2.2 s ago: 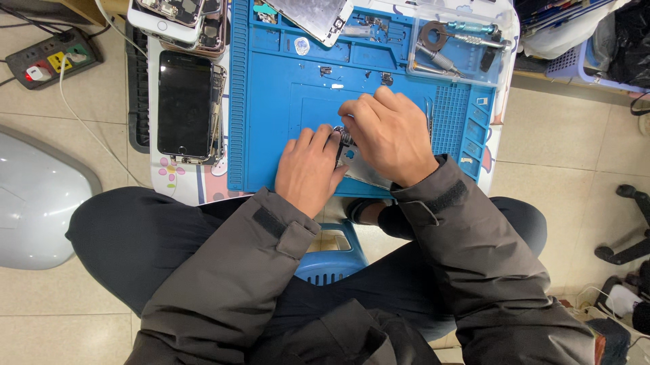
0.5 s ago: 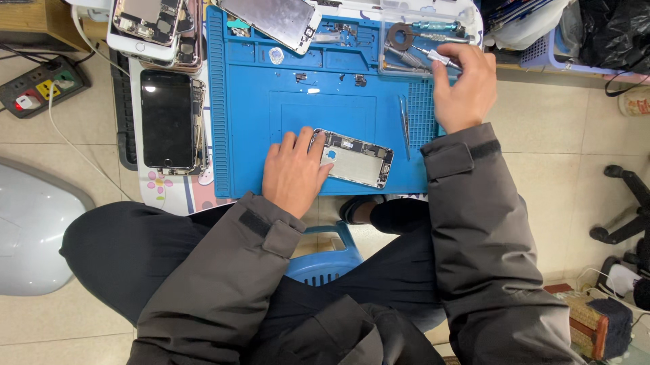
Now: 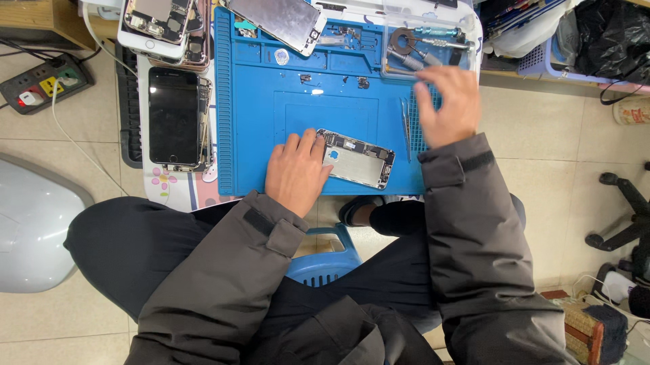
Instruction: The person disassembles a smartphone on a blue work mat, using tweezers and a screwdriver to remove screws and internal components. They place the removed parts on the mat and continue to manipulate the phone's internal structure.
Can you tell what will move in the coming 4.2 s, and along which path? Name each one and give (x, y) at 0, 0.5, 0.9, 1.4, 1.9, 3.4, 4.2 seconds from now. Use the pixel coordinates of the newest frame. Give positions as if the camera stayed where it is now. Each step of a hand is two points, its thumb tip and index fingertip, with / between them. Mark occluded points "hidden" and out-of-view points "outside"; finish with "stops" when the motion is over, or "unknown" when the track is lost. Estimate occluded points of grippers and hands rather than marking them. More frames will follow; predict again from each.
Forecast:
opened silver smartphone housing: (352, 159) (351, 160) (349, 157) (340, 162) (343, 183) (342, 169) (344, 170)
left hand: (331, 169)/(320, 137) (332, 164)/(318, 143) (324, 145)/(319, 118) (333, 135)/(332, 114) (351, 149)/(357, 136) (339, 146)/(339, 135) (338, 146)/(336, 137)
right hand: (418, 83)/(418, 75) (358, 180)/(366, 141) (351, 177)/(368, 146) (333, 183)/(355, 161) (371, 148)/(366, 151) (405, 111)/(415, 105) (322, 79)/(321, 77)

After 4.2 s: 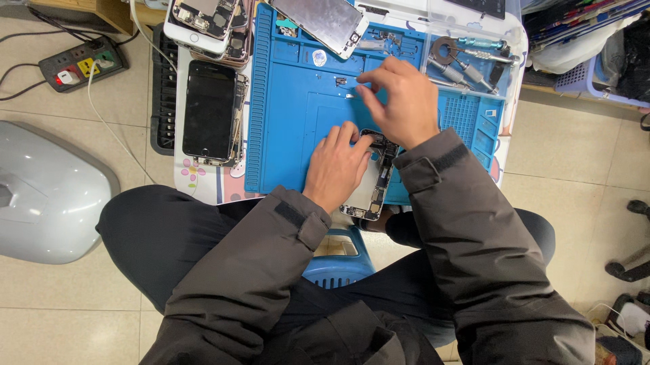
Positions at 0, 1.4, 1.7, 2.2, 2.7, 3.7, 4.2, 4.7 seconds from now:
curved metal tweezers: hidden (442, 130) (447, 124) (436, 120) (362, 88) (342, 82) stops
left hand: (368, 153)/(367, 144) (374, 141)/(374, 144) (370, 144)/(373, 145) (371, 139)/(371, 135) (315, 118)/(302, 102) stops
right hand: (360, 85)/(359, 83) (434, 138)/(441, 134) (439, 128)/(443, 124) (430, 122)/(430, 120) (359, 86)/(356, 80) (350, 82)/(345, 79) stops

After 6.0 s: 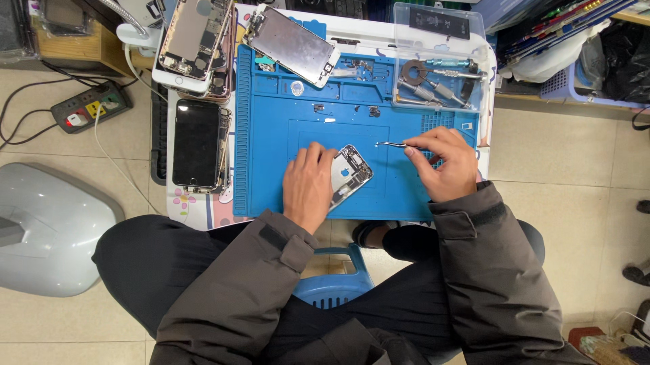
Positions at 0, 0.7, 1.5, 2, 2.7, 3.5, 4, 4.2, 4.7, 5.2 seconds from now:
opened silver smartphone housing: (339, 180) (323, 175) (321, 178) stops
curved metal tweezers: (403, 146) (382, 154) stops
left hand: (327, 165)/(332, 155) (338, 160)/(342, 155) (355, 179)/(354, 162) stops
right hand: (410, 145)/(406, 143) (387, 153)/(384, 152) stops

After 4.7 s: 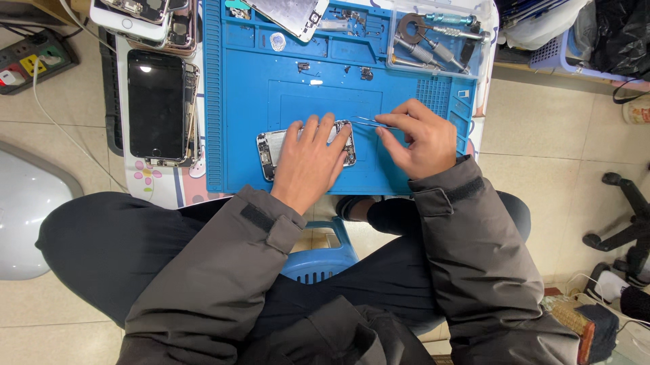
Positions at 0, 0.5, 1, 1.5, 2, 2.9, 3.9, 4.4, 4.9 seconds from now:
curved metal tweezers: (379, 124) (379, 125) (378, 124) (376, 124) (368, 123) (399, 134) (366, 141) (365, 141) (371, 143)
left hand: (344, 152)/(345, 131) (344, 153)/(345, 130) (344, 152)/(345, 129) (345, 152)/(345, 129) (344, 154)/(344, 127) (347, 153)/(338, 123) (345, 167)/(342, 127) stops
right hand: (382, 124)/(378, 120) (381, 126)/(378, 121) (381, 124)/(377, 121) (378, 122)/(375, 121) (371, 122)/(368, 122) (397, 133)/(396, 125) (364, 142)/(363, 136) (362, 144)/(360, 137) (366, 140)/(364, 134)

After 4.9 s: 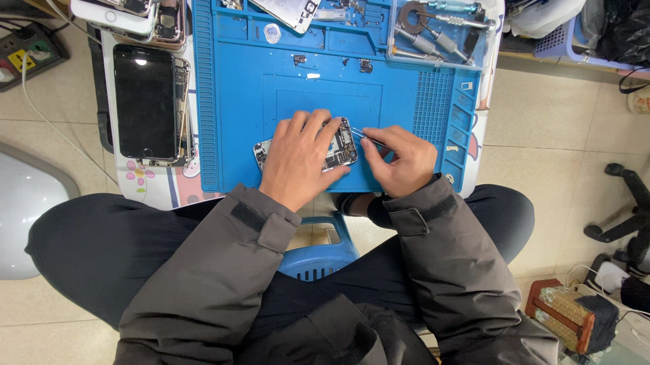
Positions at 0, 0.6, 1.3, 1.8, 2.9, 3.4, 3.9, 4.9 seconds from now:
curved metal tweezers: (371, 140) (372, 138) (372, 136) (370, 139) (369, 134) (364, 141) (377, 139) (373, 122)
left hand: (344, 164)/(337, 124) (344, 165)/(337, 124) (347, 161)/(335, 124) (341, 153)/(334, 124) (337, 135)/(334, 121) (338, 124)/(341, 128) (341, 126)/(349, 124) (331, 140)/(330, 124)
right hand: (365, 137)/(363, 131) (368, 135)/(365, 129) (369, 133)/(364, 130) (364, 136)/(363, 131) (370, 134)/(363, 131) (374, 140)/(357, 139) (370, 135)/(369, 128) (368, 119)/(364, 116)

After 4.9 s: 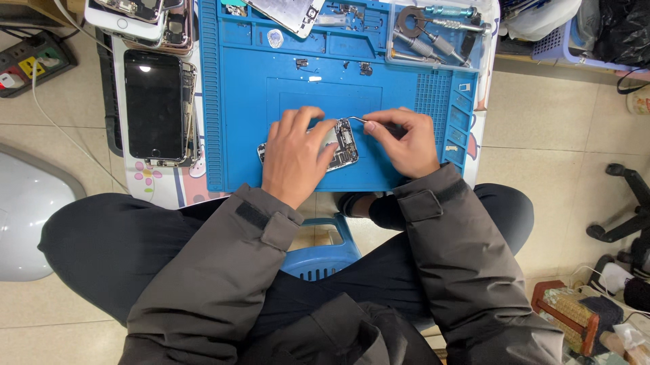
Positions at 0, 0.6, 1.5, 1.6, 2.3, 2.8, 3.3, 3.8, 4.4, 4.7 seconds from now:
curved metal tweezers: (374, 123) (377, 122) (376, 125) (376, 124) (368, 137) (384, 135) (379, 138) (379, 139) (380, 138) (383, 131)
left hand: (333, 141)/(332, 125) (336, 145)/(337, 131) (332, 149)/(340, 130) (333, 145)/(339, 128) (349, 135)/(345, 131) (346, 131)/(348, 134) (353, 137)/(355, 138) (352, 138)/(355, 138) (351, 138)/(355, 139) (346, 135)/(347, 126)
right hand: (369, 120)/(365, 117) (370, 118)/(364, 116) (371, 123)/(363, 119) (372, 121)/(364, 117) (371, 136)/(363, 139) (383, 133)/(378, 129) (379, 138)/(374, 135) (380, 136)/(374, 136) (381, 135)/(374, 134) (381, 127)/(375, 125)

